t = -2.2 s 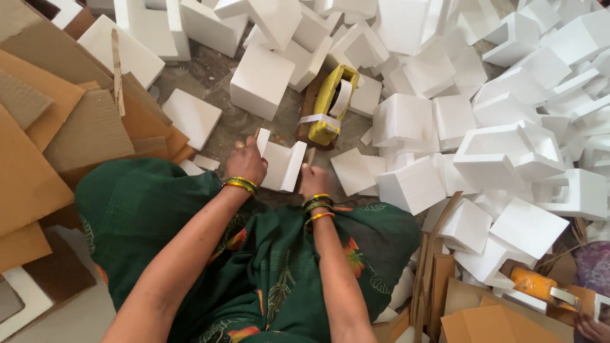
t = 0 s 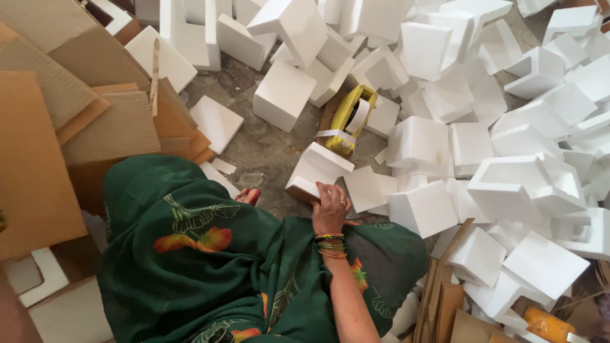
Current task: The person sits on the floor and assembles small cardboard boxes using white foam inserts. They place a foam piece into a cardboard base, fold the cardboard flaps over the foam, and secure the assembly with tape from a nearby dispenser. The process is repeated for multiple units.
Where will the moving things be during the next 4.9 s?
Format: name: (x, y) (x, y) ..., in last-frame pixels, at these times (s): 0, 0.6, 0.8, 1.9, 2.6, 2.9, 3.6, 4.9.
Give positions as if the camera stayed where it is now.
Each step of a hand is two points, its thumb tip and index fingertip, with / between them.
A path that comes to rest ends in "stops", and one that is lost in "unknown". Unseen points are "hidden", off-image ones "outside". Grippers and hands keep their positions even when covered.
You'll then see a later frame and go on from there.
white U-shaped foam insert: (317, 171) (334, 172) hidden hidden hidden (315, 203) (319, 183) (320, 181)
creased brown cardboard liner strip: hidden (285, 137) (339, 156) (321, 177) (320, 178) (320, 178) (315, 184) (319, 180)
brown cardboard outer wrap: (303, 193) hidden hidden hidden hidden (295, 213) stops
left hand: (31, 99)/(1, 91) (257, 146)/(258, 145) (293, 146)/(296, 133) (309, 163)/(321, 147) (315, 172)/(305, 159) (312, 174)/(306, 164) (308, 168)/(300, 140) (306, 180)/(301, 145)
right hand: (313, 202)/(318, 184) (319, 200)/(329, 189) (319, 204)/(326, 192) (327, 200)/(333, 195) (337, 191)/(338, 188) (325, 186)/(330, 185) (324, 175)/(335, 183) (330, 179)/(349, 169)

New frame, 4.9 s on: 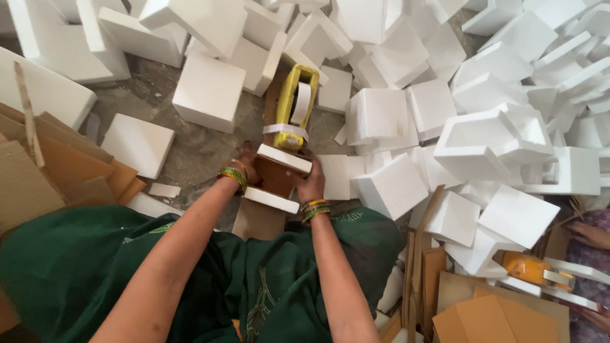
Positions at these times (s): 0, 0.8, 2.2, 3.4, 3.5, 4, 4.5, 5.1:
white U-shaped foam insert: (277, 179) (279, 177) (276, 176) (270, 183) (270, 184) (270, 185) (263, 193) (268, 194)
creased brown cardboard liner strip: (276, 178) (278, 178) (275, 177) (269, 185) (269, 186) (269, 185) (262, 194) (269, 196)
brown cardboard outer wrap: (260, 218) (258, 216) (258, 218) (250, 222) (250, 222) (251, 227) (246, 229) (254, 225)
left hand: (262, 182)/(248, 143) (269, 163)/(260, 139) (271, 152)/(269, 141) (270, 168)/(270, 147) (269, 169)/(269, 150) (265, 170)/(268, 150) (258, 178)/(264, 153) (275, 171)/(279, 161)
right hand: (288, 174)/(306, 158) (295, 170)/(306, 160) (293, 168)/(303, 150) (285, 172)/(290, 155) (286, 173)/(290, 156) (285, 175)/(292, 156) (278, 183)/(287, 165) (279, 177)/(290, 161)

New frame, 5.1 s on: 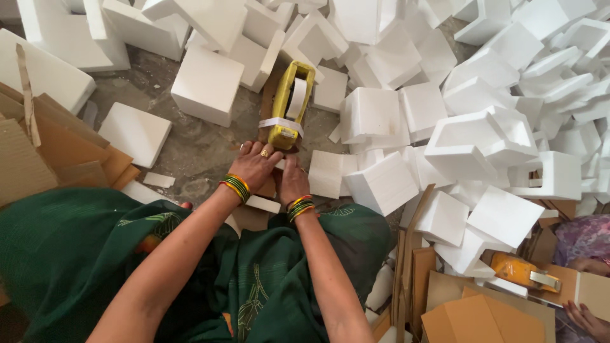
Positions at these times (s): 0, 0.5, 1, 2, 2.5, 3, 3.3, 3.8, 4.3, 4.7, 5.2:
white U-shaped foam insert: (267, 187) (270, 189) (271, 186) (275, 184) (276, 181) (278, 189) (280, 186) (278, 186) (279, 187) (278, 193) (276, 177)
creased brown cardboard liner strip: (268, 189) (272, 188) (275, 185) (276, 184) (274, 181) (277, 189) (272, 183) (272, 188) (278, 187) (277, 195) (277, 178)
brown cardboard outer wrap: (252, 217) (253, 220) (254, 218) (255, 218) (255, 214) (260, 220) (259, 219) (259, 221) (263, 219) (262, 225) (268, 221)
left hand: (274, 165)/(279, 155) (274, 165)/(279, 159) (277, 175)/(277, 154) (272, 161)/(275, 152) (263, 162)/(268, 144) (265, 168)/(268, 152) (257, 169)/(267, 151) (268, 172)/(269, 152) (268, 172)/(269, 158) (277, 179)/(278, 162) (263, 156)/(266, 143)
right hand: (278, 171)/(288, 156) (295, 138)/(296, 138) (278, 180)/(276, 177) (292, 171)/(290, 160) (292, 177)/(298, 169) (299, 128)/(302, 132) (281, 178)/(280, 180) (276, 183)/(278, 180) (285, 153)/(290, 155) (293, 156)/(295, 155) (322, 169)/(301, 170)

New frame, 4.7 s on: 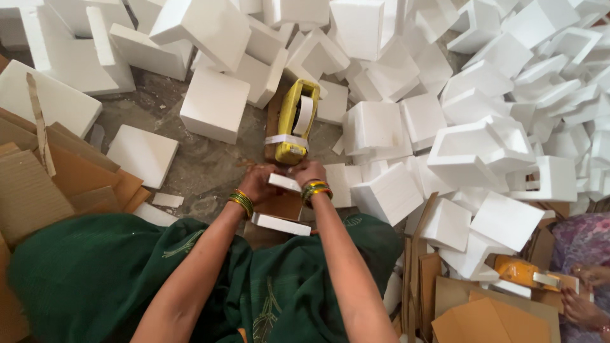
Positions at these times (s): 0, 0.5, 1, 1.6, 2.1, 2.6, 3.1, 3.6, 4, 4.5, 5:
white U-shaped foam insert: (283, 203) (281, 188) (259, 193) (286, 210) (274, 204) (274, 195) (270, 193) (271, 195) (272, 195) (273, 200) (274, 203)
creased brown cardboard liner strip: (282, 205) (282, 189) (264, 208) (284, 207) (272, 204) (272, 195) (270, 195) (272, 197) (272, 197) (274, 203) (275, 206)
brown cardboard outer wrap: (269, 235) (276, 231) (247, 162) (280, 221) hidden hidden hidden hidden hidden hidden hidden
left hand: (283, 190)/(282, 173) (269, 169)/(271, 156) (219, 165)/(213, 152) (239, 188)/(239, 166) (256, 180)/(268, 163) (261, 165)/(268, 161) (265, 174)/(268, 158) (270, 179)/(279, 166) (274, 178)/(278, 164) (279, 190)/(274, 164) (276, 189)/(273, 171)
right hand: (294, 166)/(297, 164) (325, 177)/(304, 179) (323, 179)/(297, 168) (296, 184)/(290, 163) (285, 191)/(289, 172) (287, 182)/(295, 170) (286, 179)/(287, 163) (304, 144)/(304, 148) (281, 197)/(283, 199) (304, 185)/(300, 186) (294, 164)/(286, 165)

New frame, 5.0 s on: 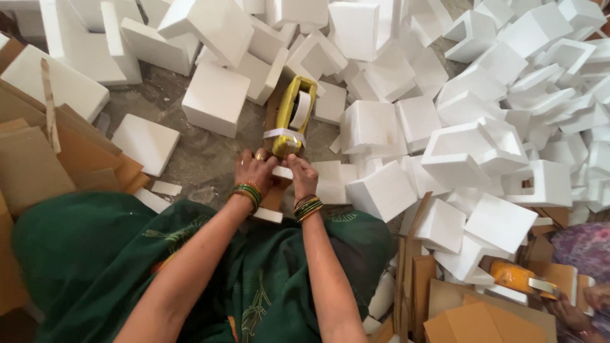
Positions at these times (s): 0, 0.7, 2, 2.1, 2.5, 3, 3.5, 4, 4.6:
white U-shaped foam insert: (273, 193) (273, 195) (277, 189) (278, 187) (282, 192) (283, 196) (288, 195) (285, 198) (283, 201)
left hand: (275, 180)/(273, 162) (274, 181)/(270, 158) (262, 181)/(265, 152) (263, 184)/(262, 145) (264, 176)/(273, 158) (271, 178)/(281, 163) (273, 179)/(280, 162) (277, 187)/(281, 166) (274, 186)/(275, 167)
right hand: (294, 157)/(287, 158) (288, 181)/(288, 163) (330, 164)/(314, 158) (319, 162)/(301, 157) (310, 163)/(308, 159) (310, 124)/(309, 130) (283, 182)/(284, 181) (277, 194)/(276, 188) (282, 159)/(287, 161)

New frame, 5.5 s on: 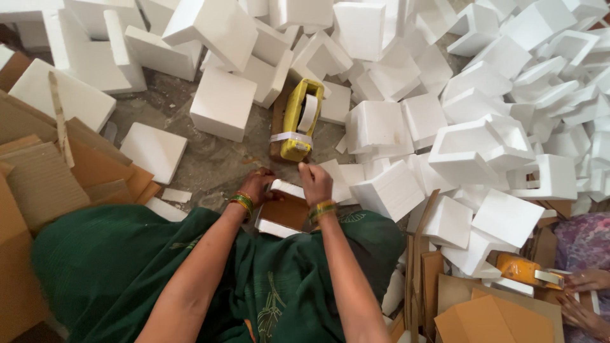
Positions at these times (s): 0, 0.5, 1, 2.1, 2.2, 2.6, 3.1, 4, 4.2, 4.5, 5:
white U-shaped foam insert: (284, 209) (293, 194) (276, 192) (289, 184) (293, 180) (297, 196) (289, 205) (304, 323) (307, 333) (304, 336) (252, 209)
creased brown cardboard liner strip: (284, 211) (292, 195) (277, 198) (288, 190) (291, 187) (301, 204) (290, 211) hidden hidden hidden (258, 233)
brown cardboard outer wrap: hidden (294, 201) (249, 181) hidden hidden (271, 178) (261, 195) (307, 340) outside outside (245, 186)
left hand: (279, 198)/(279, 181) (272, 200)/(268, 166) (260, 208)/(252, 200) (270, 201)/(268, 197) (272, 202)/(269, 188) (271, 218)/(259, 192) (267, 228)/(255, 203) (281, 332)/outside outside outside (216, 209)/(206, 168)
right hand: (300, 170)/(304, 172) (309, 174)/(307, 153) (307, 133)/(312, 140) (280, 218)/(283, 213) (289, 207)/(292, 200) (331, 164)/(311, 166) (292, 156)/(290, 163) (344, 318)/(336, 294) (336, 336)/(318, 259) (322, 309)/(312, 275) (302, 195)/(298, 196)

